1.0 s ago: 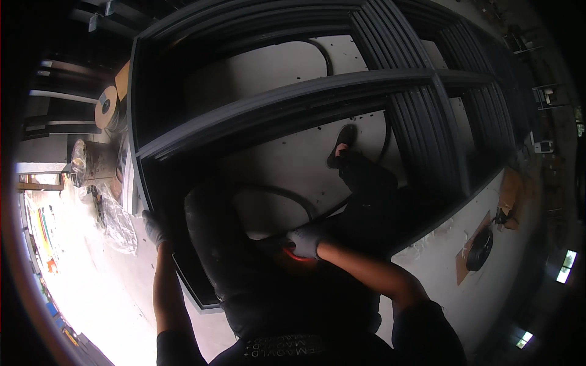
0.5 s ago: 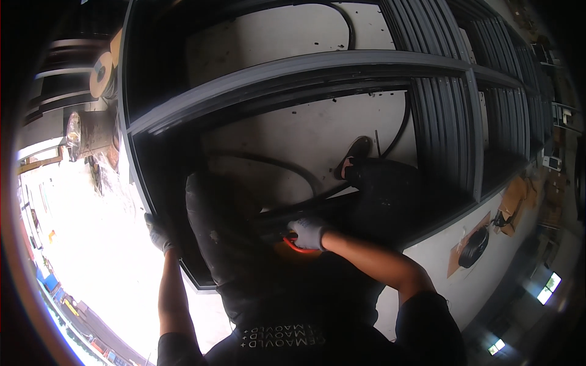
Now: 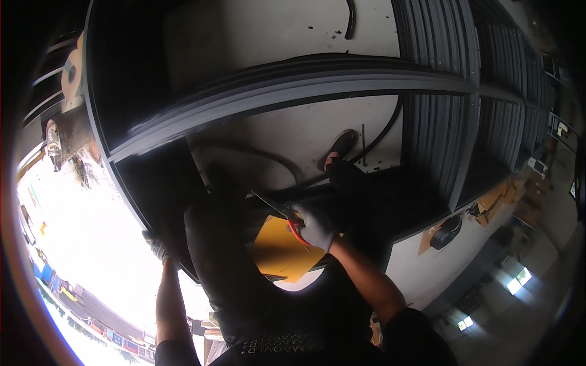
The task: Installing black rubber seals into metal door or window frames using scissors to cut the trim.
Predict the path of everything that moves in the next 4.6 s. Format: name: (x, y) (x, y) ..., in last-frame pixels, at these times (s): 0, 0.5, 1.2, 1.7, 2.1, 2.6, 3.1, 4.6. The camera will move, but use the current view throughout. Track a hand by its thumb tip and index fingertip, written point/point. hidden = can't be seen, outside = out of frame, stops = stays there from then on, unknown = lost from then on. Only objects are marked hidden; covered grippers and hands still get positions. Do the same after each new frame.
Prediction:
red-handled scissors: (287, 218) (485, 164) (482, 69) (488, 109) (370, 168) (365, 168) (402, 223) hidden
yellow clipboard: (286, 249) (388, 173) (457, 115) (471, 109) stops
long black rubber seal strip: (371, 148) (371, 148) (371, 148) (371, 148) (360, 151) (372, 156) (355, 163) outside
left hand: (154, 227)/(151, 230) (231, 176)/(225, 167) (394, 151)/(390, 148) (293, 188)/(299, 191) (271, 154)/(273, 155) (268, 163)/(270, 164) (279, 226)/(280, 221) unknown
right hand: (290, 226)/(289, 211) (469, 169)/(473, 149) (477, 75)/(479, 65) (476, 112)/(484, 98) (365, 165)/(366, 169) (362, 162)/(361, 165) (387, 238)/(389, 238) unknown

